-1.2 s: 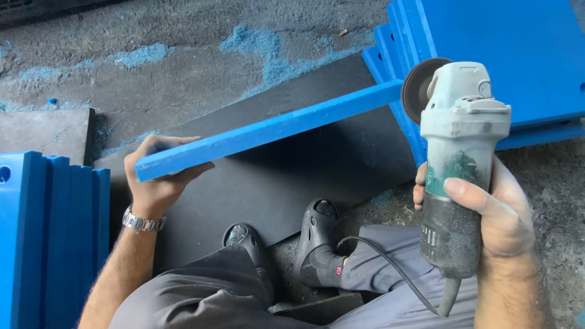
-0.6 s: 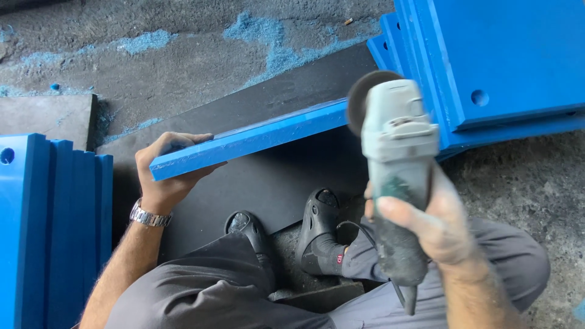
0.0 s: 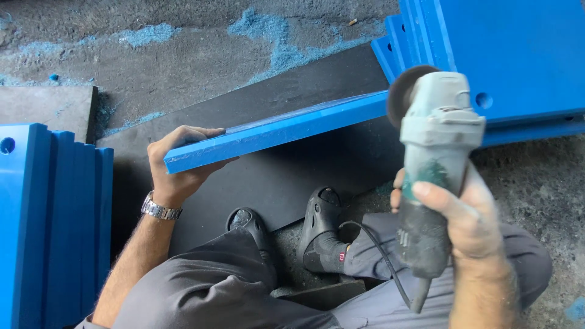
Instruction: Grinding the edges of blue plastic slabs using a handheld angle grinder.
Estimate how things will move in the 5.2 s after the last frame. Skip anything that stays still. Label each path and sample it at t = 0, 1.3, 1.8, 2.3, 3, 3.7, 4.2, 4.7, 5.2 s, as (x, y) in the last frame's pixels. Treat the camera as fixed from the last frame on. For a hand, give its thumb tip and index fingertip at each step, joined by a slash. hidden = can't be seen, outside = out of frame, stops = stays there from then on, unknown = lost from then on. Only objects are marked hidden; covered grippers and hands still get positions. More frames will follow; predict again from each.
angle grinder: (435, 170) (350, 192) (240, 216) (229, 222) (271, 231) (333, 229) (368, 210) (527, 158) (478, 176)
blue plastic slab: (297, 125) (295, 126) (290, 127) (293, 134) (244, 138) (281, 135) (302, 126) (303, 116) (280, 42)
left hand: (231, 157)/(214, 139) (225, 154)/(201, 141) (221, 155)/(201, 138) (222, 161)/(200, 134) (221, 161)/(199, 140) (229, 163)/(207, 145) (237, 159)/(214, 141) (238, 147)/(216, 130) (212, 27)/(190, 2)
right hand: (418, 188)/(416, 150) (329, 217)/(335, 172) (222, 251)/(239, 203) (215, 260)/(231, 211) (248, 259)/(263, 200) (329, 231)/(319, 206) (372, 215)/(353, 185) (542, 145)/(491, 146) (491, 165)/(457, 166)

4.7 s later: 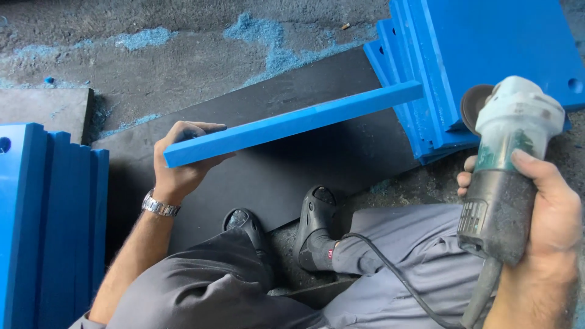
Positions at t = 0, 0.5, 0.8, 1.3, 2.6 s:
angle grinder: (507, 166) (463, 183) (472, 175) (471, 177) (431, 159)
blue plastic slab: (294, 122) (273, 50) (275, 50) (240, 85) (300, 107)
left hand: (230, 152)/(208, 135) (205, 35)/(184, 10) (206, 25)/(187, 7) (308, 23)/(286, 15) (228, 141)/(187, 137)
right hand: (520, 155)/(474, 155) (475, 173)/(443, 174) (483, 167)/(451, 169) (488, 168)/(453, 168) (422, 164)/(418, 146)

